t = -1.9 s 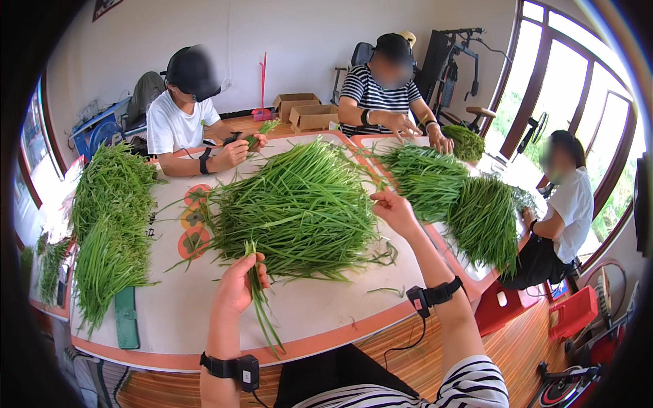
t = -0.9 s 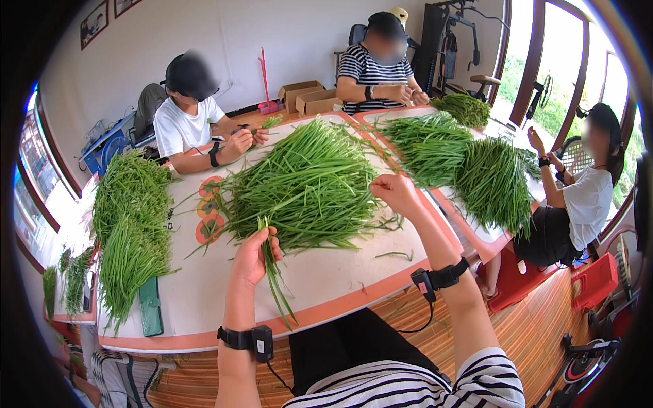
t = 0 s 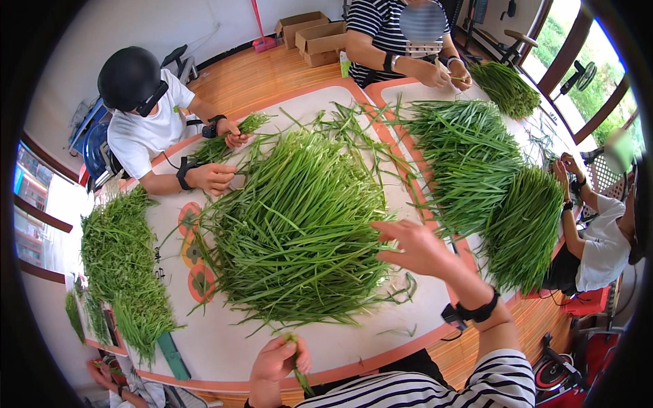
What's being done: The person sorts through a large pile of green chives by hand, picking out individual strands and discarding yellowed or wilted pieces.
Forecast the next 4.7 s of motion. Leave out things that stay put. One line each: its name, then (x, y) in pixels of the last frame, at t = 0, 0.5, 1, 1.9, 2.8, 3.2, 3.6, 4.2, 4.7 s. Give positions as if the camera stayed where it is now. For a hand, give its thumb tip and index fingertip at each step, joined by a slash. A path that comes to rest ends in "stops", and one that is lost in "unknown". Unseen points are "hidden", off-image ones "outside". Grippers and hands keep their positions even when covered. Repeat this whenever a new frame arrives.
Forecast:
small bunch of green chives: (296, 363) (303, 348) (286, 347) (267, 339) (299, 358) (293, 345) (278, 345) (285, 336) (303, 348)
left hand: (289, 343)/(300, 356) (299, 323)/(315, 326) (274, 321)/(293, 322) (260, 305)/(279, 302) (304, 315)/(314, 320) (290, 314)/(305, 317) (279, 313)/(294, 313) (284, 307)/(298, 307) (305, 315)/(318, 315)
right hand: (382, 251)/(378, 230) (351, 246)/(349, 235) (414, 202)/(416, 198) (334, 237)/(334, 230) (319, 317)/(328, 306) (322, 266)/(320, 259) (359, 220)/(368, 222) (383, 233)/(386, 231) (328, 320)/(329, 308)

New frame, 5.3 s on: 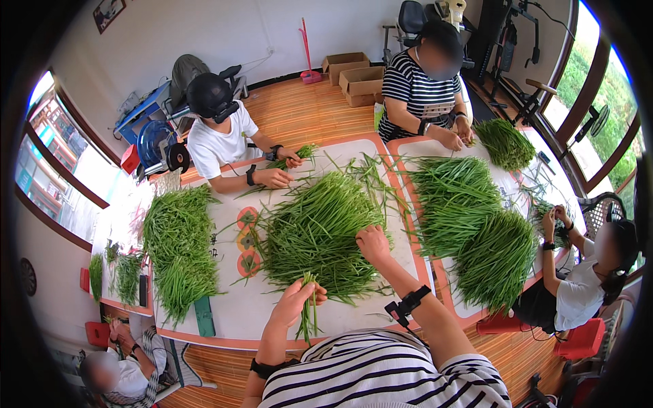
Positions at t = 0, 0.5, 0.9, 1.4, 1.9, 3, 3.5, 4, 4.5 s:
small bunch of green chives: (308, 303) (307, 298) (317, 302) (312, 303) (316, 282) (309, 300) (317, 298) (320, 307) (311, 301)
left hand: (311, 284)/(319, 286) (312, 280)/(319, 281) (327, 283)/(333, 288) (320, 284)/(327, 283) (322, 276)/(325, 273) (313, 281)/(320, 283) (329, 280)/(330, 283) (336, 291)/(340, 296) (322, 283)/(327, 287)
right hand: (360, 240)/(360, 238) (369, 240)/(369, 238) (334, 296)/(340, 292) (379, 249)/(381, 246) (348, 285)/(349, 282) (370, 250)/(372, 249) (340, 290)/(341, 285) (351, 261)/(351, 259) (366, 246)/(367, 246)

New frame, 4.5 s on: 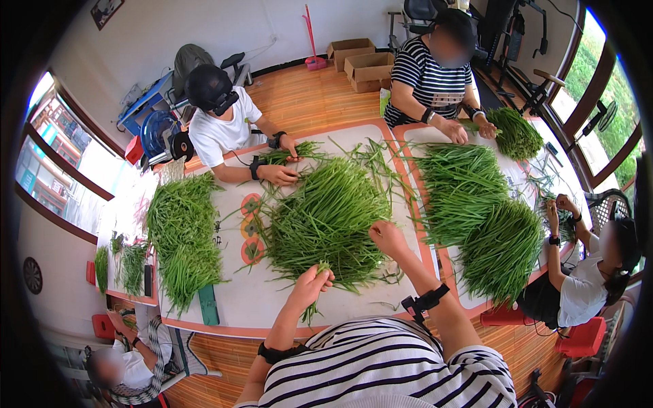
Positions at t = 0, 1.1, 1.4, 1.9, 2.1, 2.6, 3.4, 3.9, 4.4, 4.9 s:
small bunch of green chives: (315, 289) (319, 259) (321, 256) (322, 260) (312, 262) (320, 272) (313, 283) (313, 278) (294, 283) (293, 288)
left hand: (326, 270)/(331, 275) (323, 251)/(328, 250) (324, 252)/(325, 247) (328, 253)/(330, 254) (316, 250)/(319, 250) (323, 256)/(328, 256) (315, 261)/(323, 258) (309, 256)/(317, 255) (291, 262)/(297, 260) (292, 265)/(299, 267)
right hand: (372, 232)/(372, 233) (368, 239)/(369, 234) (367, 240)/(365, 233) (356, 240)/(354, 235) (366, 233)/(365, 229) (334, 240)/(336, 236) (348, 228)/(349, 224) (325, 260)/(326, 259) (322, 240)/(328, 233) (355, 203)/(355, 207)

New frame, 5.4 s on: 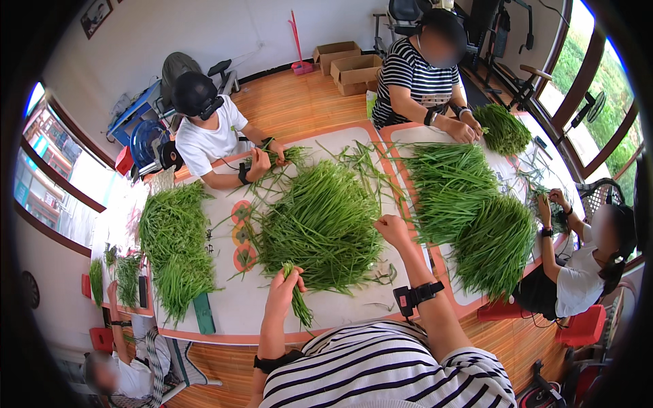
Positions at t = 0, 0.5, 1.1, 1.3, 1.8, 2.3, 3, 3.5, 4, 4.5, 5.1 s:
small bunch of green chives: (296, 293) (297, 294) (309, 291) (306, 292) (298, 292) (303, 292) (294, 297) (297, 291) (309, 303) (300, 299) (291, 303)
left hand: (295, 270)/(302, 271) (296, 273)/(301, 273) (299, 265)/(308, 267) (295, 267)/(303, 268) (296, 266)/(303, 268) (301, 265)/(309, 262) (294, 270)/(302, 269) (295, 266)/(303, 266) (316, 279)/(324, 282) (301, 275)/(310, 274) (287, 277)/(295, 278)
right hand: (374, 222)/(379, 223) (360, 241)/(370, 242) (325, 295)/(328, 289) (323, 299)/(327, 292) (316, 249)/(317, 241) (309, 267)/(307, 263) (347, 257)/(350, 255) (368, 226)/(369, 221) (325, 276)/(327, 269) (303, 270)/(297, 267) (317, 256)/(324, 256)

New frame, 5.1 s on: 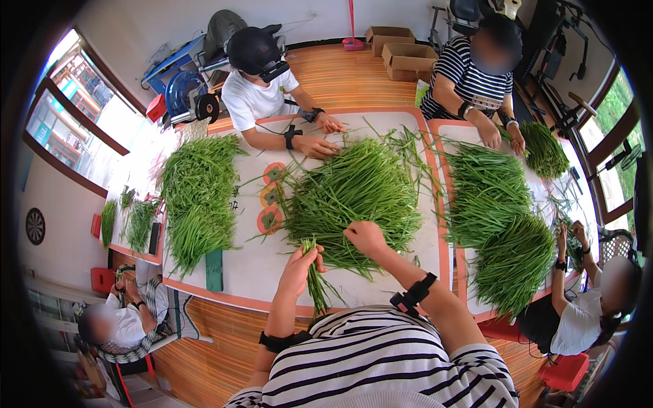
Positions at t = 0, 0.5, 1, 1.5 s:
small bunch of green chives: (313, 275) (331, 270) (326, 272) (328, 263)
left hand: (315, 248)/(323, 250) (330, 240)/(338, 238) (332, 247)/(341, 244) (331, 238)/(339, 239)
right hand: (347, 232)/(354, 233) (341, 249)/(344, 245) (401, 214)/(398, 208) (369, 223)/(372, 219)

